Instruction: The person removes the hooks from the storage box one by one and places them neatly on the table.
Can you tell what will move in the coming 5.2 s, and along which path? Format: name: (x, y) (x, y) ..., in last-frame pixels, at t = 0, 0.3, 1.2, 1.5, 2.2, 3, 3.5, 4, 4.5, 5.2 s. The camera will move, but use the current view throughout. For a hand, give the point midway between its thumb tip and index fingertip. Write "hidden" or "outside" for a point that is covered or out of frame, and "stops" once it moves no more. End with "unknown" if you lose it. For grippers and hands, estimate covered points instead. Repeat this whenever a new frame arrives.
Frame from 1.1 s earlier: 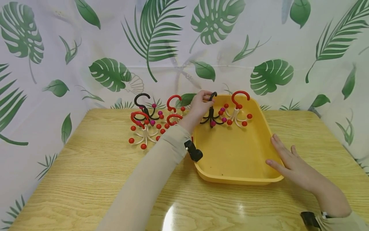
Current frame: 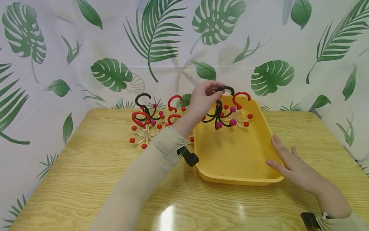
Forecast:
black multi-prong hook with magenta ball tips: (219, 110) (216, 117) (188, 140) (175, 147) (151, 153) (141, 150) stops
left hand: (226, 91) (226, 96) (199, 120) (183, 127) (158, 133) (148, 131) (147, 132) (146, 132) (146, 128) (176, 120)

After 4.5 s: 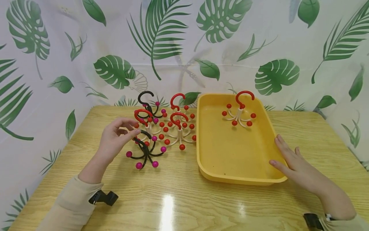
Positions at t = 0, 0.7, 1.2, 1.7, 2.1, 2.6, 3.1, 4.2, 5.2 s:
red and white multi-prong hook with red ball tips: (240, 111) (240, 111) (240, 111) (240, 111) (240, 111) (240, 111) (240, 111) (243, 113) (248, 118)
left hand: (148, 126) (179, 118) (214, 123) (233, 116) (242, 106) (241, 99) (243, 99) (246, 108) (257, 102)

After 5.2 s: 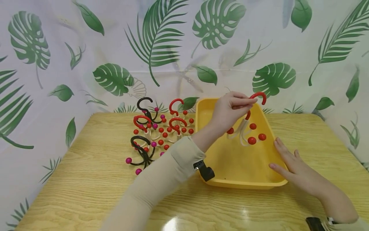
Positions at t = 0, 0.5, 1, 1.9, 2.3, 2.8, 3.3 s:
red and white multi-prong hook with red ball tips: (245, 122) (228, 142) (187, 160) (177, 162) (178, 163) (178, 162) (177, 160)
left hand: (253, 106) (240, 120) (204, 135) (185, 141) (185, 143) (182, 143) (182, 142)

